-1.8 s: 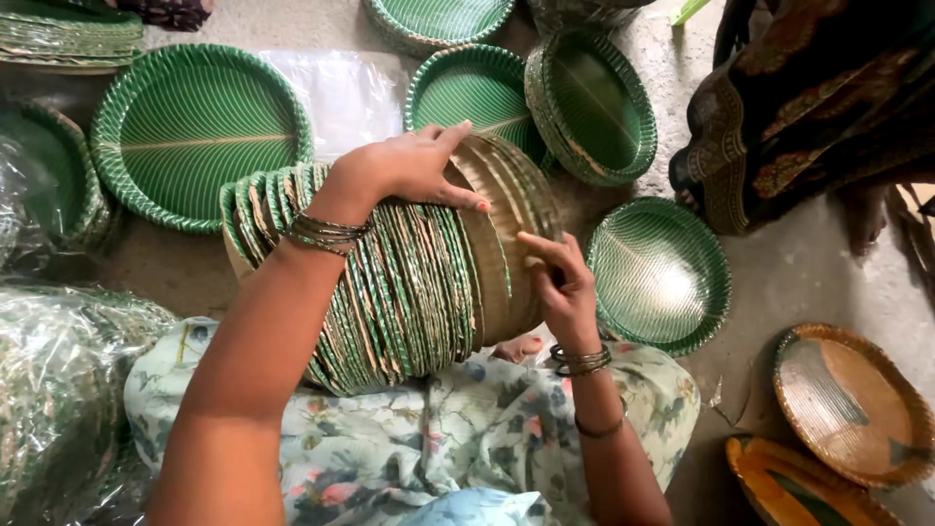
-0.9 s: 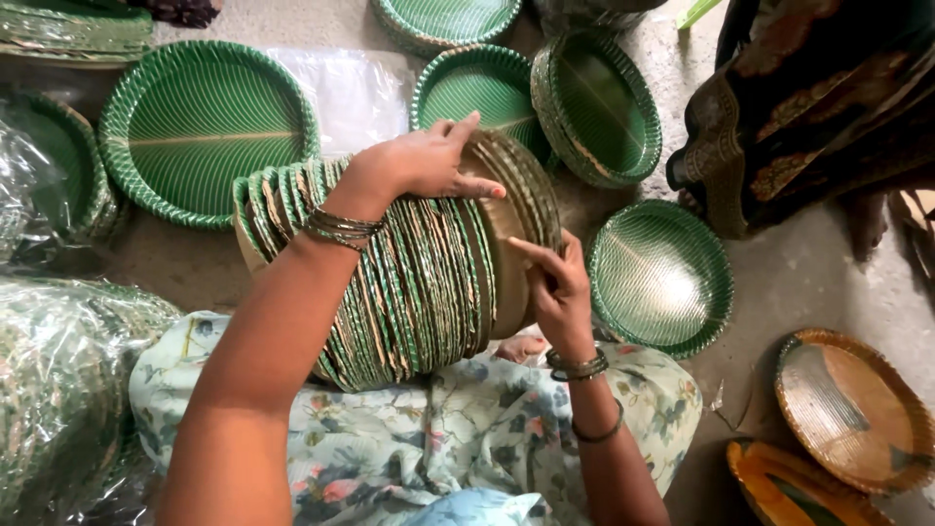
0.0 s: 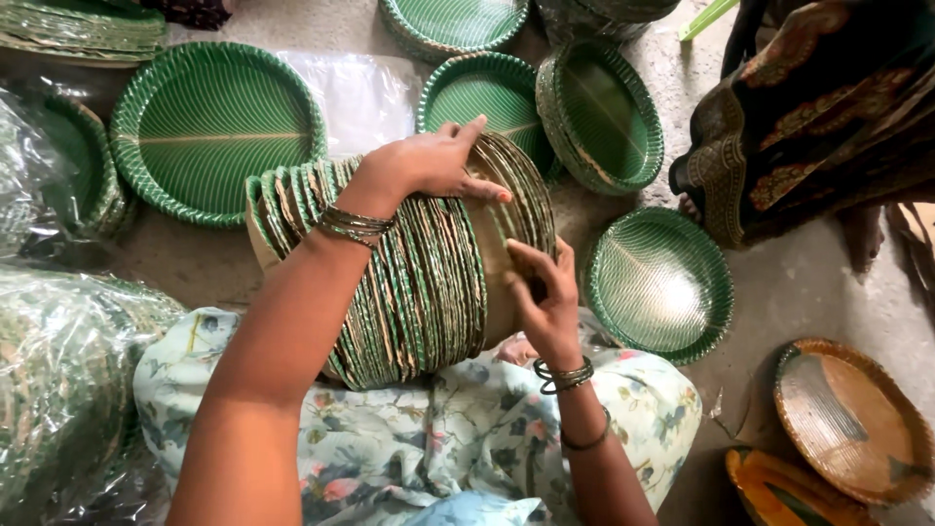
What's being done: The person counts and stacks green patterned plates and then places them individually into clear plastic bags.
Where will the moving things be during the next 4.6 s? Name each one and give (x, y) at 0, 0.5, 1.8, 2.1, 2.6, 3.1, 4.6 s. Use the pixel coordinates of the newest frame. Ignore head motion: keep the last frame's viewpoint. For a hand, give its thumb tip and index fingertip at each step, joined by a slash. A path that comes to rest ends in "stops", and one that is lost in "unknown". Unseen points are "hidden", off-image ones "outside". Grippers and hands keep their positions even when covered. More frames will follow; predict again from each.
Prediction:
large stack of green plates: (377, 272) (380, 274) (380, 253) (373, 271) (357, 212) (340, 214) (392, 220)
small batch of green plates: (522, 219) (522, 220) (678, 175) (530, 115) outside hidden hidden
left hand: (505, 201)/(480, 114) (506, 197)/(479, 114) (474, 243)/(452, 205) (464, 265)/(435, 224) (423, 264)/(430, 238) (450, 249)/(437, 254) (461, 117)/(435, 78)
right hand: (511, 277)/(514, 244) (508, 280)/(515, 248) (669, 241)/(754, 186) (561, 188)/(601, 144) outside outside (437, 282)/(456, 224)

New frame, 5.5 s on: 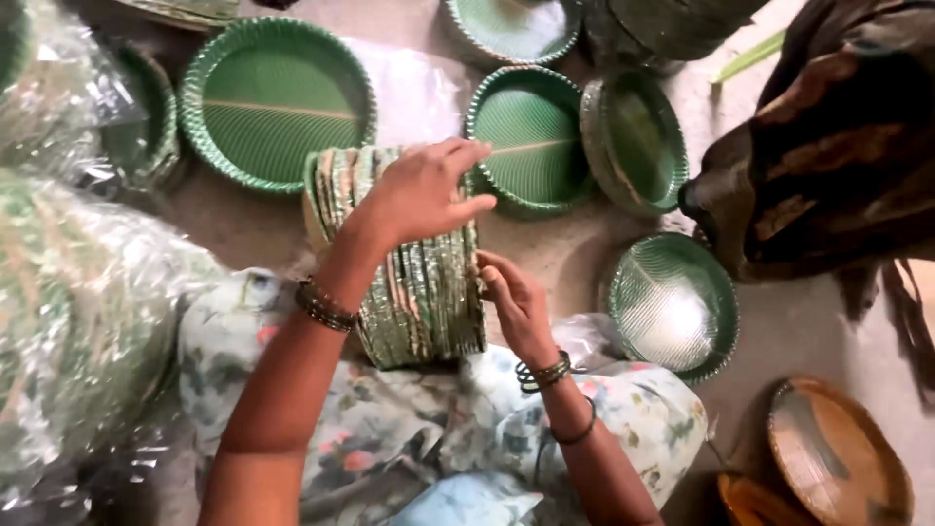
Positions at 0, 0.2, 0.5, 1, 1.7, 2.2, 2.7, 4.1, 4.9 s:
large stack of green plates: (402, 256) (406, 251) (410, 249) (424, 249) (422, 248) (423, 247) (426, 250) (435, 251) (436, 250)
small batch of green plates: hidden hidden hidden hidden (527, 229) (530, 222) (524, 224) (553, 220) (551, 219)
left hand: (486, 195)/(484, 135) (484, 196)/(475, 141) (488, 192)/(486, 157) (495, 198)/(498, 163) (505, 195)/(497, 165) (507, 195)/(499, 158) (501, 183)/(501, 147) (515, 190)/(525, 159) (524, 195)/(528, 168)
right hand: (491, 273)/(479, 254) (494, 268)/(480, 252) (505, 273)/(499, 244) (518, 274)/(525, 233) (544, 265)/(546, 232) (532, 262)/(539, 231) (520, 270)/(529, 242) (551, 279)/(557, 234) (560, 273)/(561, 236)

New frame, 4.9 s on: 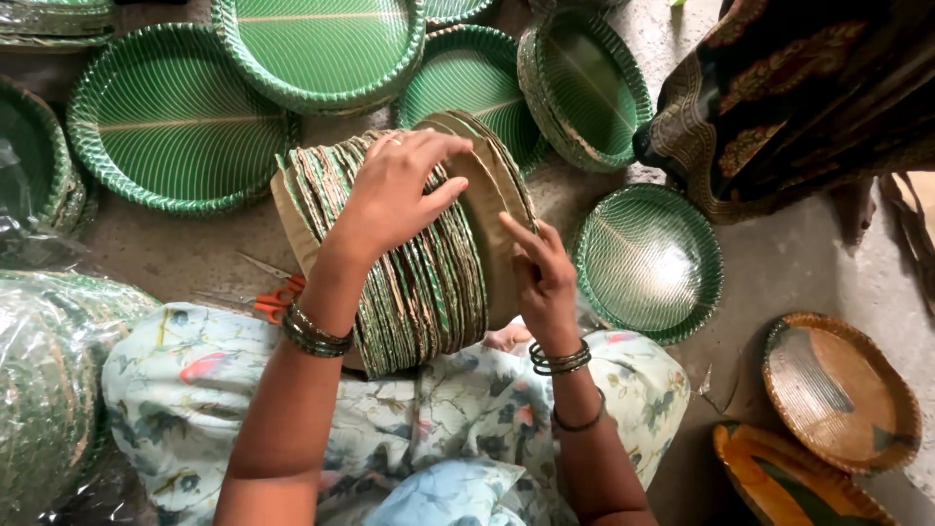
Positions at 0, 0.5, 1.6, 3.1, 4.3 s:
large stack of green plates: (384, 256) (385, 255) (370, 258) (364, 257) (397, 256)
small batch of green plates: (500, 202) (489, 203) (481, 206) (481, 201) (501, 193)
left hand: (463, 182)/(463, 154) (463, 184)/(453, 130) (456, 187)/(439, 134) (452, 186)/(433, 128) (473, 200)/(460, 196)
right hand: (520, 255)/(512, 218) (517, 260)/(502, 221) (508, 258)/(496, 226) (506, 259)/(490, 235) (500, 243)/(578, 188)

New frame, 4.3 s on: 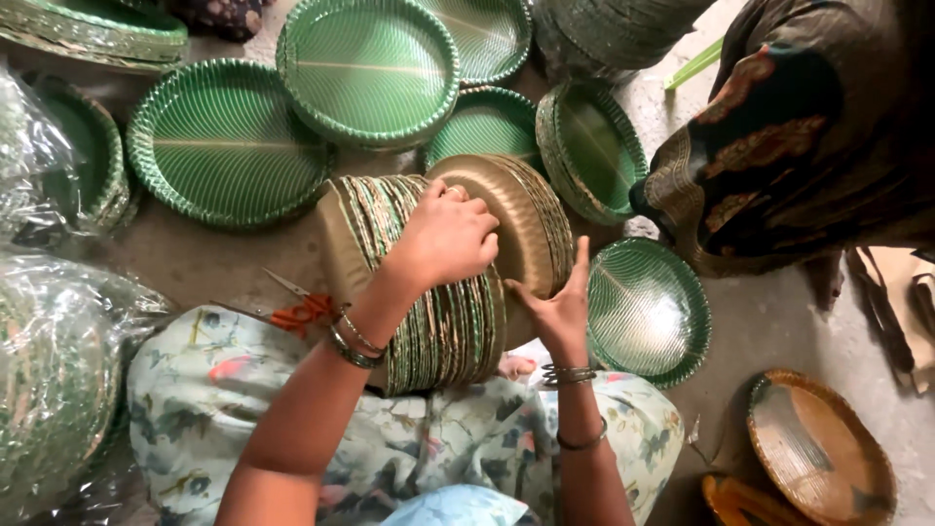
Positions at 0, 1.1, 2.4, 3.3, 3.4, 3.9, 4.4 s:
large stack of green plates: (413, 285) (374, 274) (386, 266) (398, 272) stops
small batch of green plates: (519, 234) (682, 308) (681, 420) (697, 426) stops
left hand: (491, 239)/(478, 234) (441, 222)/(444, 223) (456, 220)/(462, 208) (454, 232)/(491, 184) (454, 235)/(492, 185) (468, 232)/(491, 188) (472, 236)/(482, 195)
right hand: (512, 281)/(588, 236) (693, 409)/(754, 409) (710, 403)/(718, 390) (477, 303)/(475, 271) (485, 297)/(482, 267) (484, 298)/(484, 264) (509, 285)/(501, 260)

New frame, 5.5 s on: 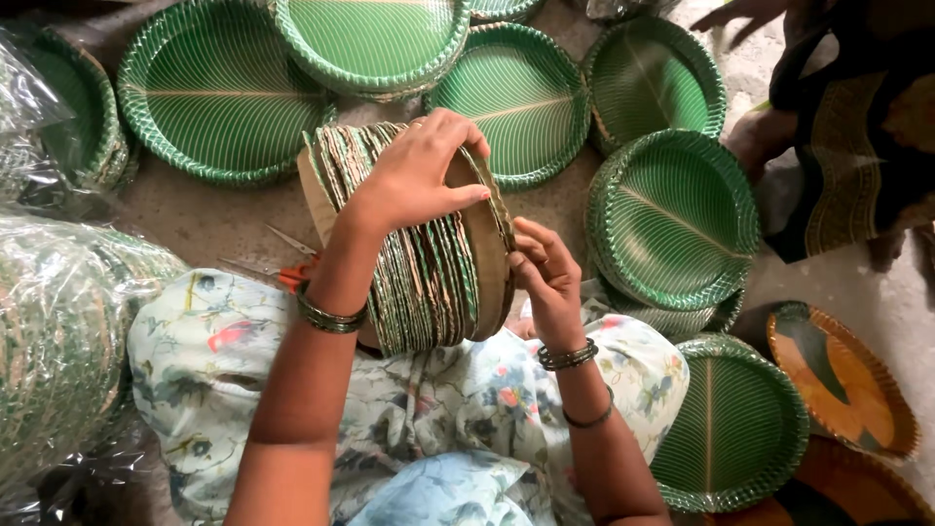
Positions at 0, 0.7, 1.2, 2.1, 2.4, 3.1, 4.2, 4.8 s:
large stack of green plates: (402, 237) (402, 237) (397, 236) (398, 232) (393, 232) (390, 230) (373, 230) (372, 230)
small batch of green plates: (494, 234) (496, 231) (500, 220) (490, 213) (483, 210) (479, 205) (461, 193) (456, 189)
left hand: (484, 196)/(477, 152) (469, 194)/(487, 151) (479, 173)/(487, 133) (453, 170)/(488, 123) (457, 165)/(487, 120) (462, 138)/(483, 108) (457, 115)/(475, 100) (456, 105)/(470, 89)
right hand: (516, 258)/(514, 225) (511, 258)/(518, 214) (518, 250)/(518, 218) (498, 250)/(495, 221) (477, 266)/(482, 220) (468, 263)/(476, 218) (469, 250)/(465, 218) (470, 252)/(460, 229)

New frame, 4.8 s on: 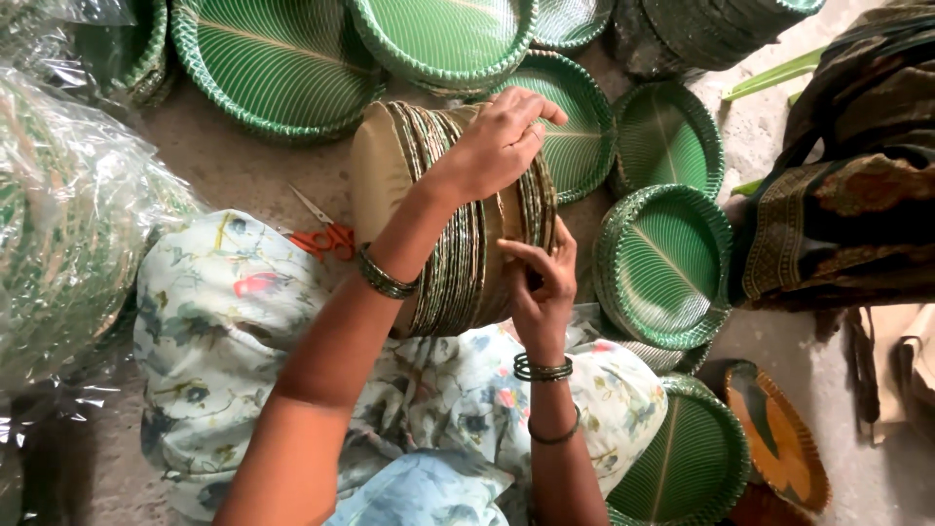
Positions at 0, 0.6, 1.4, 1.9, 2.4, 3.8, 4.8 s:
small batch of green plates: (530, 205) (518, 208) (517, 208) (531, 190) (559, 7) (449, 40) (449, 40)
left hand: (541, 130)/(554, 119) (544, 123)/(551, 118) (543, 120)/(551, 119) (475, 171)/(486, 160) (476, 180)/(487, 182) (505, 174)/(511, 150) (533, 109)/(524, 106)
right hand: (510, 265)/(509, 241) (504, 260)/(496, 236) (483, 257)/(495, 232) (515, 234)/(563, 199) (586, 115)/(668, 35) (525, 255)/(520, 234) (466, 272)/(477, 235)

